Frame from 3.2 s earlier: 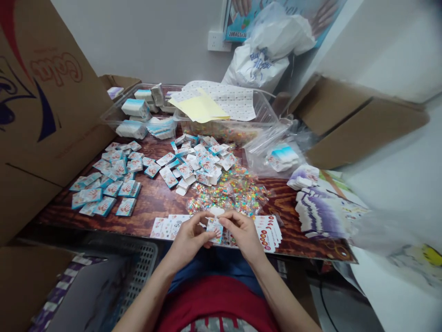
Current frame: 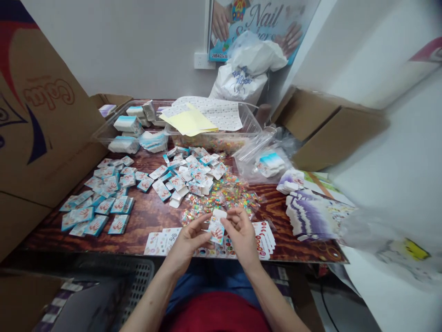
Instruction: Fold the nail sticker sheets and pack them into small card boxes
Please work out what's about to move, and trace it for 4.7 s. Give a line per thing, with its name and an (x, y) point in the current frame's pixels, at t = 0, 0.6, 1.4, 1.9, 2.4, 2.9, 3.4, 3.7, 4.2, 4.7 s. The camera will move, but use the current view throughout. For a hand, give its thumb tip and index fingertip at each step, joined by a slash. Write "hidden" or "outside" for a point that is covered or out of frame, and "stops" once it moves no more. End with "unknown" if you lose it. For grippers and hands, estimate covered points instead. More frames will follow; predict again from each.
small blue and white card box: (217, 229) (206, 243) (205, 256) (205, 262) (136, 211) hidden hidden hidden hidden hidden
nail sticker sheet: hidden hidden hidden (211, 246) (211, 246) (204, 243) (206, 243) (203, 237) (201, 236) (214, 267)
left hand: (212, 232)/(212, 214) (204, 241)/(199, 226) (203, 256)/(200, 232) (204, 261)/(205, 241) (135, 211)/(131, 197) (195, 252)/(196, 235) (190, 244)/(195, 231) (178, 239)/(185, 222) (183, 249)/(198, 240) (209, 243)/(212, 254)
right hand: (222, 217)/(227, 215) (209, 227)/(204, 231) (209, 241)/(213, 247) (208, 249)/(210, 259) (255, 226)/(255, 219) (214, 245)/(212, 240) (211, 233)/(215, 240) (211, 225)/(212, 236) (213, 229)/(205, 230) (212, 239)/(211, 243)

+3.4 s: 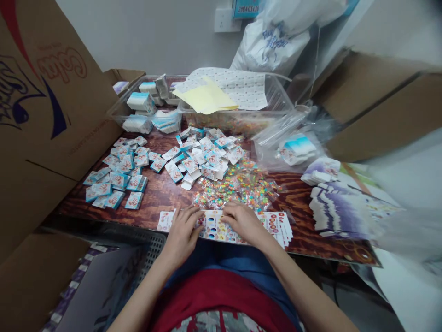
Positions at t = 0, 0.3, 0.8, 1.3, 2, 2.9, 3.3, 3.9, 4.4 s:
nail sticker sheet: (217, 227) (215, 222) (214, 221) (225, 252) (213, 226) (203, 222) (204, 228) (212, 231) (208, 233)
left hand: (200, 226)/(206, 214) (189, 221)/(197, 205) (194, 232)/(210, 225) (221, 228)/(222, 239) (203, 215)/(206, 229) (205, 222)/(208, 218) (200, 215)/(204, 214) (211, 222)/(219, 226) (212, 230)/(216, 238)
right hand: (222, 218)/(226, 225) (223, 211)/(224, 221) (226, 215)/(218, 215) (224, 224)/(223, 228) (219, 231)/(219, 232) (202, 218)/(202, 217) (207, 228)/(213, 230) (210, 224)/(216, 228) (210, 201)/(209, 196)

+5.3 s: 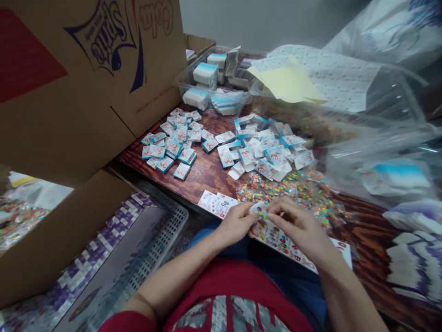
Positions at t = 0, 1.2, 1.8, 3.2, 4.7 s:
nail sticker sheet: (257, 214) (272, 225) (289, 202) hidden hidden
small clear packet of colorful beads: (262, 216) (275, 222) hidden hidden hidden
small blue and white card box: hidden (246, 152) (260, 193) (265, 214) (277, 229)
left hand: (263, 217)/(262, 216) (237, 164)/(251, 159) (245, 195)/(252, 186) (252, 219)/(265, 208) (275, 231)/(274, 218)
right hand: (269, 210)/(273, 217) (276, 227)/(281, 232) (297, 200)/(300, 209) (277, 214)/(273, 222) (295, 218)/(286, 217)

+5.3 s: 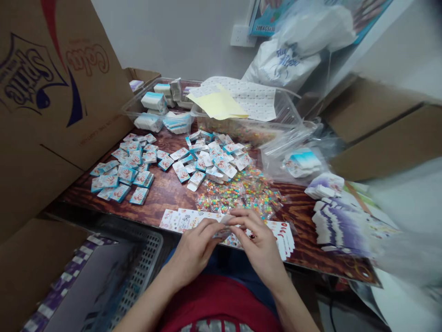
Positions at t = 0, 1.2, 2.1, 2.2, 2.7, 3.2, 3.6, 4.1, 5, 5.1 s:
small blue and white card box: (223, 231) (224, 237) (220, 238) (221, 238) (221, 243) (225, 239) (224, 235) (222, 245) (138, 171) (130, 164)
left hand: (219, 238)/(228, 228) (221, 241)/(225, 230) (220, 241)/(221, 228) (221, 241)/(221, 228) (221, 244)/(225, 232) (227, 237)/(223, 227) (224, 236)/(220, 213) (221, 243)/(220, 220) unknown
right hand: (233, 225)/(228, 227) (231, 222)/(232, 232) (229, 225)/(229, 235) (228, 224)/(228, 235) (224, 233)/(228, 247) (230, 225)/(230, 229) (228, 223)/(228, 226) (227, 230)/(228, 239) (238, 226)/(233, 224) (236, 230)/(234, 228)

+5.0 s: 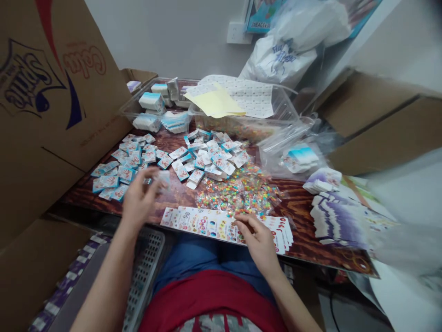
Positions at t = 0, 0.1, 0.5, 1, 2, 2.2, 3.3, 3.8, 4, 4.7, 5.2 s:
small blue and white card box: (137, 172) (129, 165) hidden hidden hidden hidden hidden hidden hidden hidden hidden
nail sticker sheet: (222, 228) (222, 228) (224, 226) (227, 224) (223, 253) (221, 240) (198, 218) (207, 217) (216, 214) (215, 221) (220, 215)
small clear packet of colorful beads: hidden hidden hidden hidden hidden hidden (246, 199) (248, 203) (226, 214) (217, 217) (220, 212)
right hand: (236, 222)/(232, 220) (235, 226)/(232, 224) (233, 223)/(236, 227) (236, 228)/(238, 231) (213, 227)/(211, 230) (223, 221)/(222, 227) (241, 211)/(240, 210) (246, 205)/(251, 206) (233, 211)/(234, 210) (216, 213)/(221, 220) (223, 217)/(231, 221)

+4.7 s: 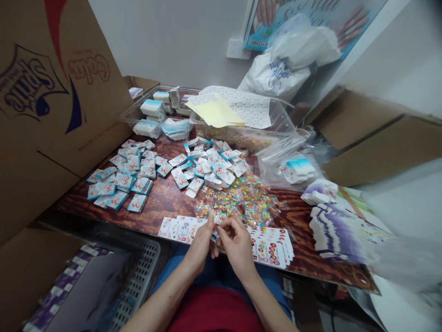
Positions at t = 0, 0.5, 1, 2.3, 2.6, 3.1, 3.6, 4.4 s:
nail sticker sheet: (215, 232) (221, 226) (227, 213) (229, 192) hidden hidden hidden hidden
small blue and white card box: (180, 178) (180, 178) (175, 176) (220, 201) (220, 199) (225, 197) (227, 206) (228, 208)
left hand: (215, 217)/(220, 234) (208, 208)/(211, 224) (179, 181)/(173, 174) (217, 200)/(219, 199) (218, 199)/(219, 200) (225, 196)/(223, 184) (230, 203)/(228, 197) (229, 209)/(223, 193)
right hand: (217, 224)/(222, 232) (224, 229)/(232, 233) (226, 214)/(233, 220) (227, 193)/(228, 199) (226, 196)/(225, 201) (230, 185)/(228, 190) (231, 194)/(231, 201) (231, 194)/(235, 200)

